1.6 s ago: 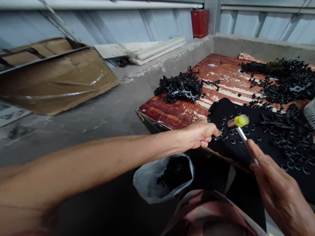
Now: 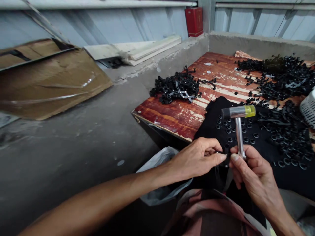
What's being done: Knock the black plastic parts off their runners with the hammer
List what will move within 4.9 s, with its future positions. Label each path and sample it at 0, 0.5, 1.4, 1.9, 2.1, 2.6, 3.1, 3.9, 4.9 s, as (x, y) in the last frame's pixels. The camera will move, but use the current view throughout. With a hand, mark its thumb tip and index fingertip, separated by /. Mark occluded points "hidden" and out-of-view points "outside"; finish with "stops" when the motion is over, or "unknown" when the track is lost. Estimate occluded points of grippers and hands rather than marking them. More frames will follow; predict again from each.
small hammer with yellow and black tips: (241, 146) (261, 153) (267, 167) (266, 166) (261, 165) (257, 165) stops
black plastic runner with parts: (222, 159) (220, 151) stops
left hand: (223, 157)/(220, 160) (225, 141)/(223, 148) (225, 138)/(222, 145) stops
right hand: (234, 154)/(232, 152) (252, 159)/(249, 154) (257, 169)/(254, 165) (255, 170)/(253, 164) (254, 171)/(250, 162) (254, 170)/(249, 160) (254, 171)/(249, 160) (254, 173)/(250, 160) (254, 172)/(255, 151)

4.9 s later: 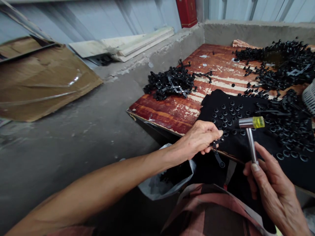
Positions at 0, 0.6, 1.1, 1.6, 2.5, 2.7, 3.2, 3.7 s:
small hammer with yellow and black tips: (254, 157) (253, 158) (252, 150) (267, 145) (250, 158) (255, 157) (254, 150) (282, 166)
black plastic runner with parts: (216, 145) (215, 145) (216, 146) (216, 146) (222, 144) (221, 147) (235, 158) (226, 149)
left hand: (221, 132)/(218, 140) (223, 132)/(218, 141) (220, 133)/(217, 140) (222, 133)/(217, 142) (224, 131)/(222, 138) (220, 135)/(216, 142) (227, 161)/(227, 162) (230, 134)/(229, 139)
right hand: (252, 166)/(253, 145) (252, 167)/(254, 143) (260, 172)/(254, 146) (265, 176)/(263, 148) (240, 164)/(239, 156) (241, 158)/(242, 155) (243, 155)/(240, 153) (271, 167)/(267, 163)

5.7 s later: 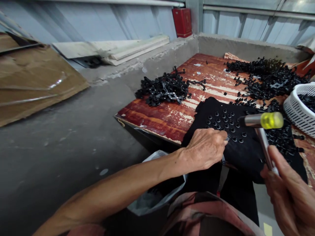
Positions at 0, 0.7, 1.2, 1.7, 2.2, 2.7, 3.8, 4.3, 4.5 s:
small hammer with yellow and black tips: (269, 159) (252, 155) (249, 152) (247, 148) (265, 156) (266, 161) (264, 161) (258, 154) (269, 160)
black plastic runner with parts: (223, 157) (224, 156) (232, 154) (235, 155) (218, 170) (220, 164) (221, 164) (223, 164) (223, 165)
left hand: (225, 143)/(219, 146) (224, 142)/(220, 145) (226, 148)/(231, 146) (230, 155)/(233, 155) (229, 142)/(232, 146) (229, 137)/(230, 141) (229, 137)/(228, 141) stops
right hand: (261, 176)/(259, 150) (254, 174)/(252, 149) (239, 156)/(239, 153) (239, 152)/(237, 149) (261, 157)/(253, 151) (263, 161)/(256, 155) (261, 161)/(253, 156) (259, 173)/(261, 146) (266, 179)/(270, 151)

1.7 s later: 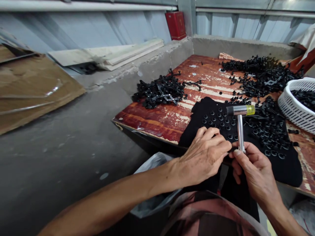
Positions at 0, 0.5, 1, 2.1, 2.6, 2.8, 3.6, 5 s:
small hammer with yellow and black tips: (241, 145) (259, 152) (260, 156) (258, 156) (252, 150) (262, 156) (261, 159) (258, 161)
black plastic runner with parts: (230, 152) (214, 168) (216, 162) (217, 162) (219, 162) stops
left hand: (225, 152)/(228, 152) (224, 140)/(227, 143) (224, 135)/(225, 139) (224, 135)/(224, 139) (225, 138)/(223, 140) (225, 137)/(224, 139) stops
right hand: (233, 148)/(232, 147) (255, 153)/(248, 147) (257, 157)/(251, 151) (255, 156)/(248, 152) (254, 169)/(254, 142) (261, 174)/(262, 146) (258, 173)/(261, 150) (255, 172)/(258, 149)

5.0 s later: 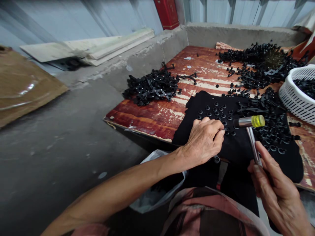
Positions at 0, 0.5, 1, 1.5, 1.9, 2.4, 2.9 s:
small hammer with yellow and black tips: (257, 157) (258, 156) (259, 152) (269, 158) (252, 148) (270, 161) (302, 176)
black plastic runner with parts: (216, 158) (217, 159) (218, 160) (218, 160) (221, 150) (225, 137) (216, 143)
left hand: (221, 131)/(222, 135) (221, 132)/(221, 136) (222, 132)/(221, 136) (221, 133)/(220, 136) (223, 135)/(221, 139) (222, 138)/(223, 141) (220, 139)/(222, 139)
right hand: (253, 169)/(256, 145) (257, 173)/(259, 147) (261, 174)/(259, 147) (262, 174)/(261, 146) (260, 176)/(255, 149) (271, 166)/(252, 147) (307, 183)/(286, 164)

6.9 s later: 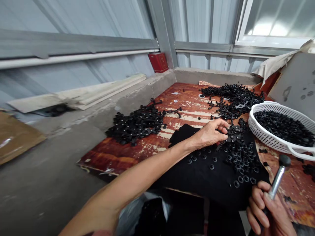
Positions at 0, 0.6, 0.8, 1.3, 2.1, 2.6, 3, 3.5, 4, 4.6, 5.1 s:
small hammer with yellow and black tips: hidden (255, 197) (242, 197) (218, 187) (215, 182) (202, 183) (213, 188) stops
black plastic runner with parts: (233, 133) (231, 210) (221, 210) (200, 194) (189, 198) (181, 186) (169, 163) (174, 161) stops
left hand: (227, 139)/(229, 131) (230, 219)/(232, 208) (221, 222)/(225, 217) (197, 203)/(197, 205) (173, 202)/(179, 190) (179, 182)/(179, 180) (169, 162)/(161, 160) (174, 157)/(166, 156) (174, 157)/(166, 157) (174, 158)/(165, 158) (175, 158)/(165, 160)

